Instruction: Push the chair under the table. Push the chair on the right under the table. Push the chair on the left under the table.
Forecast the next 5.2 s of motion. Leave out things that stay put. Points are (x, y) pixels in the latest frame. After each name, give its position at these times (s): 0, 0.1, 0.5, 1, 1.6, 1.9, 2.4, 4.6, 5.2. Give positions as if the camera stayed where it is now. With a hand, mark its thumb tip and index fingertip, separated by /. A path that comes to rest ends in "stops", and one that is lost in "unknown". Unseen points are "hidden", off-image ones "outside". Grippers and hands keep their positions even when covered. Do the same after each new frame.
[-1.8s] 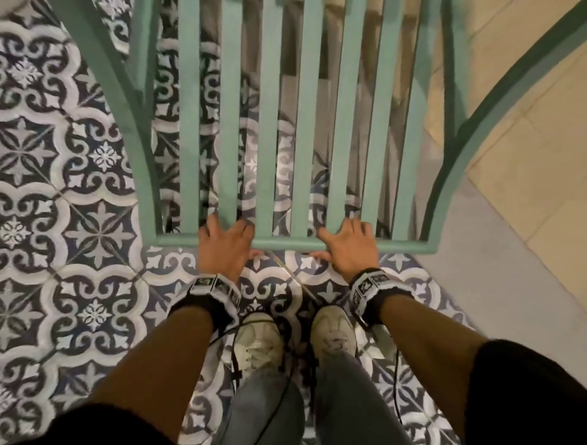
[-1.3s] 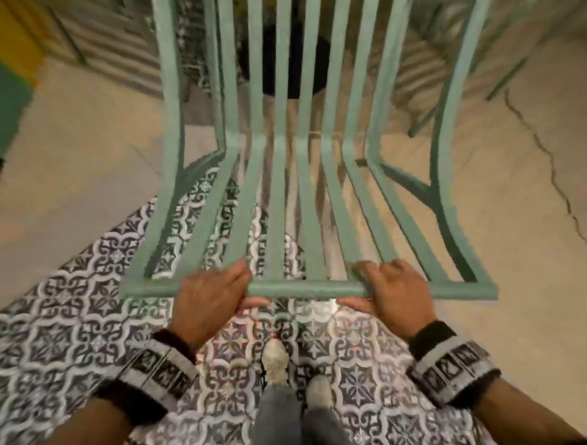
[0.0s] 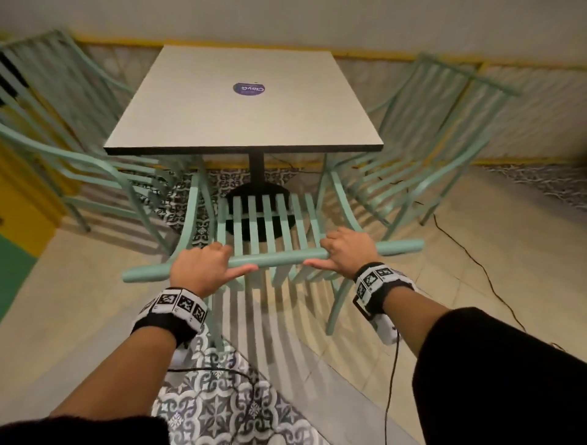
mint green slatted armchair: (272, 252) (268, 240) (267, 226) (245, 260) stops
mint green slatted armchair: (408, 156) (408, 156) (408, 156) (408, 156) (408, 156) (420, 150) (416, 148) hidden hidden
left hand: (257, 266)/(225, 264) (254, 249)/(224, 250) (249, 240)/(215, 241) (412, 340)/(403, 339) (480, 184)/(461, 177) (470, 156)/(451, 152) (464, 153)/(452, 172) unknown
right hand: (305, 259)/(332, 259) (299, 245)/(323, 244) (293, 237)/(313, 226) (508, 352)/(503, 354) (511, 165)/(505, 158) (474, 149)/(467, 138) (471, 156)/(474, 153) unknown

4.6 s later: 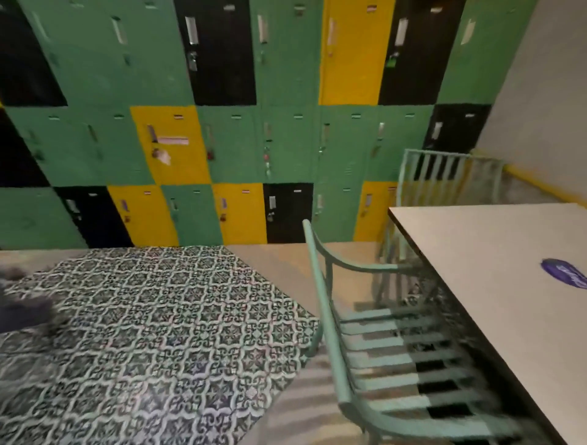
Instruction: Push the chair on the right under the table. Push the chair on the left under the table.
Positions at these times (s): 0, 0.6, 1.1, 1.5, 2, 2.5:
mint green slatted armchair: (431, 202) (431, 202) (431, 202) (431, 202) (427, 194) (426, 189)

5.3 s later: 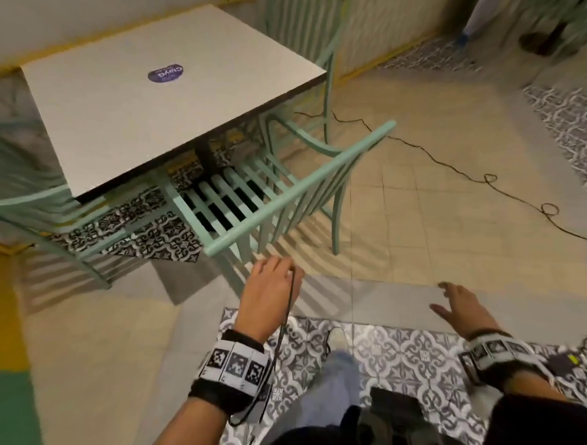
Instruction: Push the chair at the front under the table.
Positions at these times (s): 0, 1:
mint green slatted armchair: (266, 204) (284, 154)
left hand: (289, 294)/(286, 298) (270, 166)/(250, 203)
right hand: (436, 302)/(445, 281) (324, 133)/(343, 136)

